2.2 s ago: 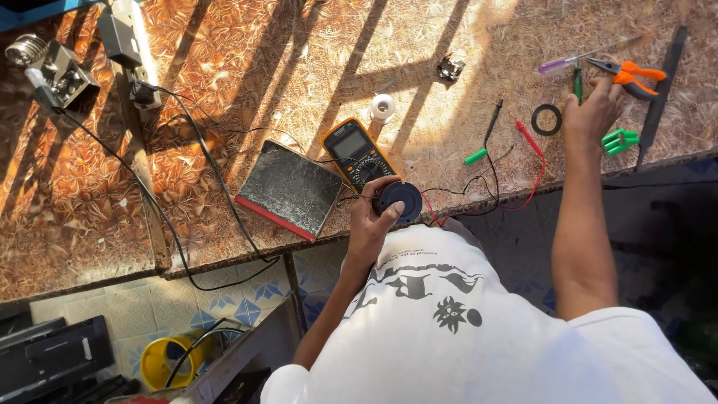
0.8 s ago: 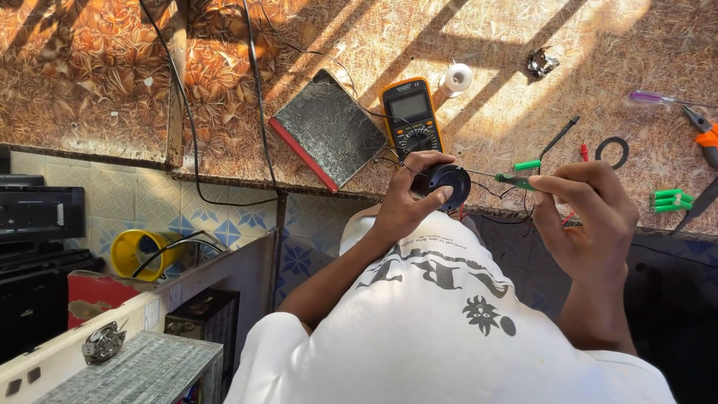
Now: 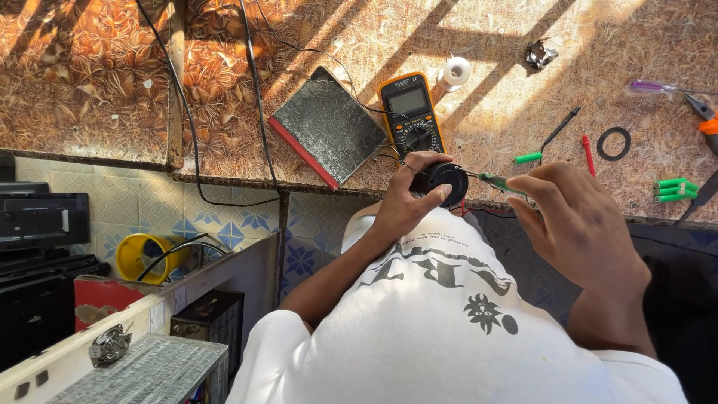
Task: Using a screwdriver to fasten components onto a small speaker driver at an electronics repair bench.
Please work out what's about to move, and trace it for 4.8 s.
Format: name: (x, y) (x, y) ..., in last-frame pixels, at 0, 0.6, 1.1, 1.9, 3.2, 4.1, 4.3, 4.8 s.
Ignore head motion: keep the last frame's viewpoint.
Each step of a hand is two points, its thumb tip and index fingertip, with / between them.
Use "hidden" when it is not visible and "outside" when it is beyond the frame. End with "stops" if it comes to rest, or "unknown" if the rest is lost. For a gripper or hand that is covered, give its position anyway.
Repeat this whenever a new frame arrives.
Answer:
green-handled screwdriver: (497, 182) (500, 175) (499, 172) (501, 170) (506, 164) (506, 165) (506, 163) (497, 164)
right hand: (508, 205)/(514, 186) (508, 192)/(521, 176) (503, 181)/(527, 172) (503, 174)/(535, 180) (509, 166)/(541, 177) (514, 181)/(519, 164) (507, 168)/(534, 170) (498, 177)/(506, 170)

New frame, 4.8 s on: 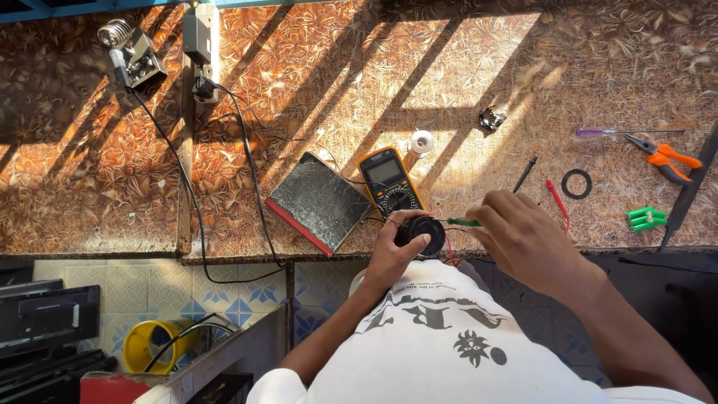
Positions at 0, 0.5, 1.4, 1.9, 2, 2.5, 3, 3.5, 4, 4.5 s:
black cylindrical speaker driver: (423, 236) (418, 231) (429, 237) (433, 232) (427, 229) (427, 226) (426, 232) (438, 225) stops
green-handled screwdriver: (464, 222) (464, 213) (505, 203) (530, 196) (536, 195) (491, 207) (496, 200) (522, 208) (504, 240) (496, 248)
left hand: (429, 239)/(427, 214) (426, 236)/(423, 211) (434, 237)/(432, 214) (435, 233)/(435, 211) (429, 229)/(427, 208) (424, 220)/(425, 204) (425, 224)/(427, 209) (430, 216)/(438, 204) stops
right hand: (466, 234)/(473, 227) (468, 218)/(473, 214) (423, 375)/(486, 375) (515, 272)/(529, 275) (524, 175)/(536, 187) (492, 196)/(500, 205) (498, 190)/(507, 197) (560, 194)/(547, 211) (539, 222)/(537, 239) (511, 253)/(524, 255)

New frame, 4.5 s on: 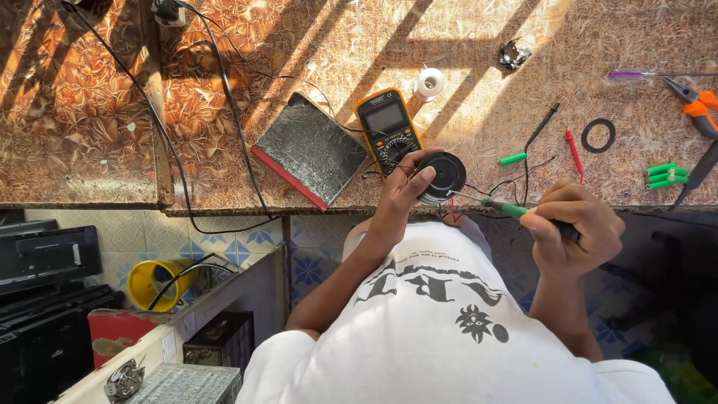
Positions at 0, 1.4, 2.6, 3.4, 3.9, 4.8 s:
black cylindrical speaker driver: (441, 176) (430, 187) (416, 183) (413, 181) (420, 181) (415, 178)
green-handled screwdriver: (508, 209) (486, 208) (475, 203) (474, 200) (470, 205) (476, 177)
left hand: (432, 171)/(440, 151) (433, 188)/(432, 165) (419, 182)/(419, 162) (416, 180)/(416, 157) (424, 181)/(422, 160) (417, 176)/(413, 155)
right hand: (526, 216)/(539, 217) (489, 218)/(501, 214) (478, 215)/(490, 204) (479, 212)/(491, 200) (470, 216)/(489, 210) (483, 177)/(494, 171)

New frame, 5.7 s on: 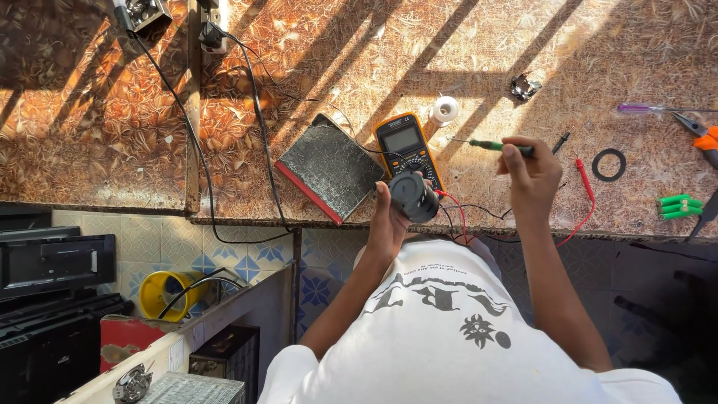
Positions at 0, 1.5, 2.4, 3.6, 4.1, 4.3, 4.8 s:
black cylindrical speaker driver: (413, 196) (425, 211) (433, 213) (446, 198) (445, 196) (446, 196) (443, 202)
green-handled screwdriver: (489, 146) (481, 186) (467, 195) (481, 217) (481, 213) stops
left hand: (377, 185)/(417, 174) (390, 182)/(437, 172) (406, 192)/(434, 168) (460, 220)/(446, 174) (459, 218)/(444, 172) (460, 218)/(445, 172) (458, 221)/(442, 180)
right hand: (506, 145)/(501, 144) (503, 184)/(495, 182) (481, 202)/(476, 199) (503, 229)/(501, 225) (503, 222)/(500, 219) (501, 220)/(498, 218) (495, 222)/(493, 205)

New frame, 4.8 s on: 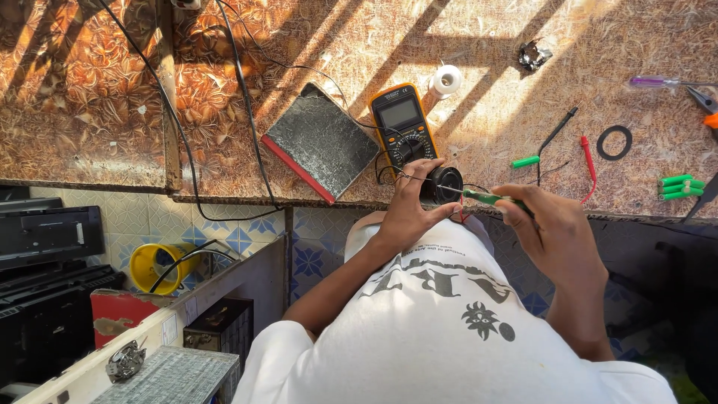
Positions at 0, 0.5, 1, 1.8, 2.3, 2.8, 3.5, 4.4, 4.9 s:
black cylindrical speaker driver: (443, 185) (441, 185) (446, 193) (445, 194) (446, 193) (451, 192) (452, 193) (454, 196) (458, 199)
green-handled screwdriver: (484, 198) (487, 195) (500, 196) (497, 200) (500, 202) (502, 199) (503, 200) (519, 208) (536, 212)
left hand: (459, 206)/(443, 161) (458, 206)/(441, 160) (461, 218)/(450, 166) (457, 218)/(450, 169) (456, 218)/(452, 169) (460, 217)/(457, 169) (459, 218)/(457, 170) (462, 228)/(463, 172) (462, 230)/(466, 177)
right hand: (500, 210)/(498, 192) (496, 207)/(502, 189) (506, 209)/(515, 191) (499, 208)/(516, 205) (504, 212)/(509, 203) (505, 202)/(527, 205) (500, 204)/(524, 207) (498, 219)/(509, 203) (505, 215)/(520, 214)

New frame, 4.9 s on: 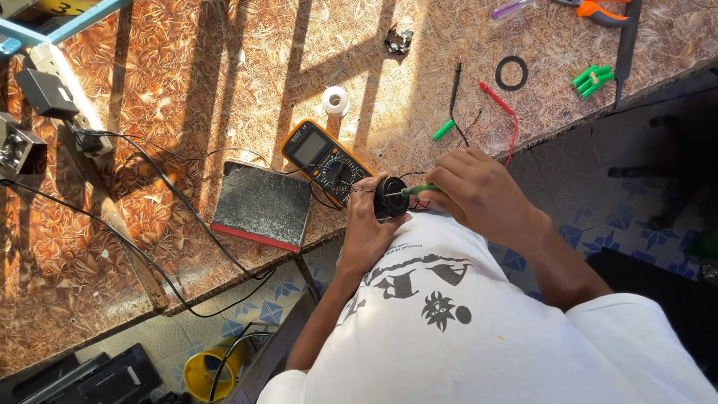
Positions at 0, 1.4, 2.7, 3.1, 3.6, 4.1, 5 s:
black cylindrical speaker driver: (390, 196) (446, 221) (438, 246) (433, 232) (416, 235) (411, 232) (423, 229)
green-handled screwdriver: (418, 190) (495, 232) (423, 158) stops
flat black ring: (512, 73) (512, 73) (512, 73) (512, 73) (514, 73) (512, 72) (536, 78)
left hand: (409, 221)/(387, 174) (460, 246)/(443, 197) (473, 263)/(420, 224) (462, 246)/(419, 210) (447, 246)/(402, 213) (439, 243)/(395, 212) (451, 242)/(410, 207)
right hand: (419, 197)/(433, 188) (499, 227)/(520, 236) (467, 137)/(464, 134) (508, 93)/(513, 80) (518, 65)/(510, 58) (500, 71)/(497, 65) (529, 67)/(523, 64)

